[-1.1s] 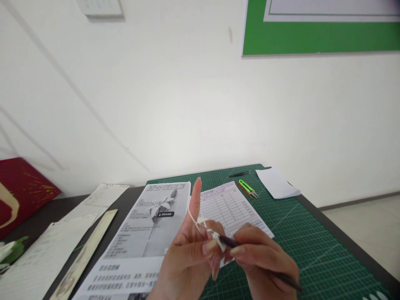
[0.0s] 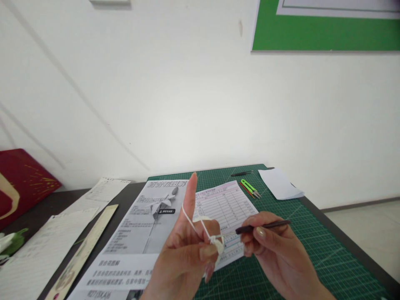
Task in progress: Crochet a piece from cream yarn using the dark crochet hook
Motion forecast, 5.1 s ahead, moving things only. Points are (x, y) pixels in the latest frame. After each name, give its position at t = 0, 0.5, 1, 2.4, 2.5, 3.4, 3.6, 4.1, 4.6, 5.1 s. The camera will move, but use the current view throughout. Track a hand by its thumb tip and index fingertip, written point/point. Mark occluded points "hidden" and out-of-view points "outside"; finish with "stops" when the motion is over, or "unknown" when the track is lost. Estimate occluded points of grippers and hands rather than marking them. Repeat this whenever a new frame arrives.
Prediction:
dark crochet hook: (256, 227) (258, 228) (265, 235) (279, 240) (277, 239) (263, 228) (253, 223) (253, 218) (251, 215) (253, 218)
cream crochet piece: (217, 245) (219, 250) (218, 261) (219, 270) (219, 269) (223, 271) (225, 252) (219, 232) (227, 247) (228, 247)
left hand: (211, 243)/(191, 181) (210, 247)/(200, 182) (209, 264)/(211, 186) (208, 272)/(230, 198) (208, 269)/(230, 197) (220, 275)/(231, 202) (224, 259)/(224, 202) (225, 239)/(229, 206) (228, 229)/(223, 199) (233, 227)/(228, 201)
right hand: (256, 232)/(257, 223) (260, 234)/(261, 227) (269, 248)/(269, 243) (277, 252)/(274, 251) (276, 251)/(275, 249) (263, 224)/(260, 226) (251, 214)/(249, 222) (250, 210)/(248, 218) stops

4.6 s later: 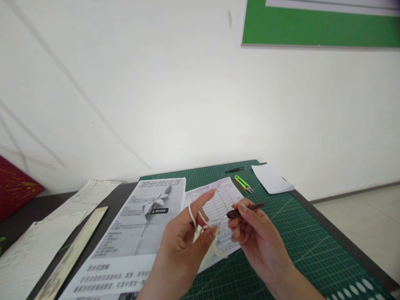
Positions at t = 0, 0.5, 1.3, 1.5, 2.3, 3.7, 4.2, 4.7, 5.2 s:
dark crochet hook: (241, 212) (242, 214) (240, 214) (247, 210) (257, 216) (249, 209) (237, 228) (244, 223) (246, 225)
cream crochet piece: (216, 245) (218, 245) (220, 237) (219, 236) (223, 250) (223, 252) (223, 225) (228, 224) (230, 228)
left hand: (217, 227)/(213, 196) (223, 225)/(219, 199) (219, 226)/(223, 205) (215, 222)/(216, 199) (219, 229)/(211, 188) (223, 235)/(222, 199) (225, 219)/(216, 193) (189, 196)/(185, 209) (188, 195)/(188, 190)
right hand: (241, 206)/(238, 210) (240, 209)/(237, 211) (239, 207)/(237, 214) (245, 204)/(243, 210) (256, 211)/(251, 216) (246, 195)/(246, 212) (217, 234)/(217, 235) (232, 223)/(237, 238) (234, 230)/(241, 244)

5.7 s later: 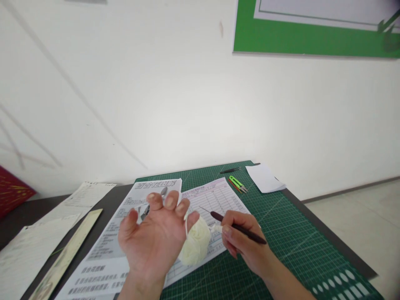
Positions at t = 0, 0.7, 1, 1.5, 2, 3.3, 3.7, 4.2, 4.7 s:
dark crochet hook: (233, 226) (233, 225) (233, 221) (231, 224) (257, 203) (257, 218) (255, 218) (246, 212) (233, 212)
cream crochet piece: (217, 228) (217, 227) (217, 222) (215, 222) (216, 227) (218, 222) (218, 223) (217, 221) (217, 219)
left hand: (132, 207)/(150, 201) (204, 233)/(214, 249) (216, 228)/(220, 198) (218, 217)/(213, 193) (210, 212)/(196, 185) (211, 215)/(198, 187) (211, 217)/(198, 188) (209, 215)/(196, 187) (209, 213)/(194, 189)
right hand: (222, 228)/(228, 243) (223, 225)/(227, 241) (221, 222)/(224, 238) (217, 227)/(219, 241) (258, 196)/(247, 193) (258, 212)/(251, 218) (256, 214)/(249, 219) (248, 207)/(243, 210) (235, 210)/(231, 207)

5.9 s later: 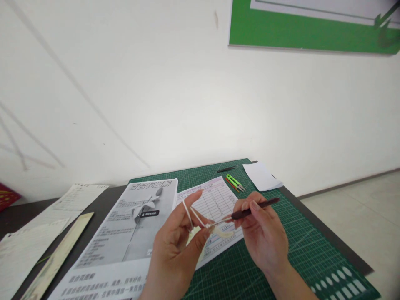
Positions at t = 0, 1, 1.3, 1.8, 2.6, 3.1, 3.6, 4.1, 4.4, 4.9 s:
dark crochet hook: (249, 211) (249, 211) (249, 211) (242, 213) (234, 219) (238, 218) (238, 217) (237, 219) (234, 227) (239, 214)
cream crochet piece: (220, 232) (225, 242) (226, 243) (222, 233) (217, 227) (215, 223) (218, 220) (215, 222) (212, 230) (214, 234)
left hand: (211, 223)/(200, 194) (215, 228)/(206, 197) (214, 229)/(207, 199) (214, 226)/(206, 198) (209, 220)/(194, 188) (198, 218)/(177, 184) (189, 213)/(175, 182) (210, 223)/(207, 196) (211, 222)/(207, 197) (207, 220)/(203, 195)
right hand: (251, 200)/(248, 212) (251, 201)/(249, 212) (251, 201)/(250, 213) (243, 206)/(239, 213) (223, 230)/(227, 221) (227, 229)/(230, 220) (224, 226)/(230, 223) (223, 228)/(225, 224) (216, 237)/(219, 235) (235, 215)/(229, 214)

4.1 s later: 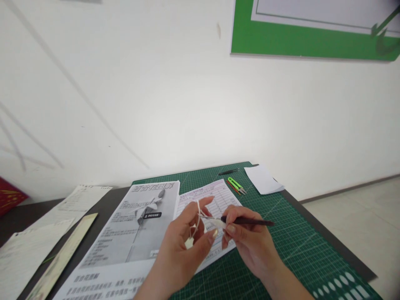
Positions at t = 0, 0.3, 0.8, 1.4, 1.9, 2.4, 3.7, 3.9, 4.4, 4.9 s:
dark crochet hook: (239, 221) (237, 228) (241, 216) (248, 215) (249, 214) (238, 211) (238, 225) (248, 226) (260, 199) (239, 195)
cream crochet piece: (218, 223) (215, 231) (217, 235) (215, 232) (210, 230) (215, 233) (218, 224) (222, 221) (231, 212) (215, 216)
left hand: (214, 224)/(211, 199) (214, 223)/(210, 200) (211, 221)/(206, 197) (210, 223)/(206, 197) (206, 227)/(210, 201) (210, 231)/(216, 204) (198, 210)/(169, 187) (190, 206)/(174, 187) (117, 194)/(116, 193) (187, 181)/(200, 179)
right hand: (226, 229)/(228, 226) (219, 238)/(222, 236) (237, 217)/(232, 216) (246, 211)/(240, 215) (246, 208)/(242, 218) (235, 203)/(234, 214) (224, 227)/(225, 226) (228, 226)/(229, 224) (242, 209)/(236, 201) (227, 208)/(221, 205)

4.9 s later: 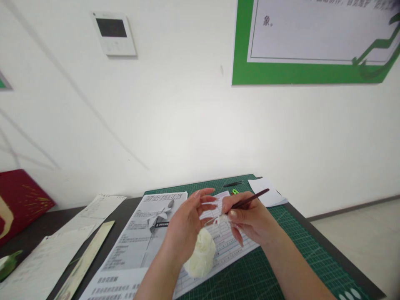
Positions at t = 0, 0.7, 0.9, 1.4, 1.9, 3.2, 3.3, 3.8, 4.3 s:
dark crochet hook: (241, 203) (234, 208) (233, 210) (233, 209) (231, 211) (229, 208) (229, 208) (233, 202) (237, 201)
cream crochet piece: (223, 219) (219, 219) (219, 222) (216, 217) (214, 218) (218, 220) stops
left hand: (199, 191)/(209, 190) (192, 203)/(190, 228) (176, 200)/(181, 235) (197, 201)/(196, 188) (208, 211)/(200, 185) (213, 212)/(197, 187) (215, 213)/(202, 190) stops
right hand: (231, 213)/(226, 211) (226, 215)/(223, 213) (225, 216)/(222, 214) (219, 214)/(219, 213) (216, 217)/(215, 215) (221, 210)/(224, 207) (222, 210)/(225, 208) (227, 201)/(228, 201) (232, 199)/(232, 202)

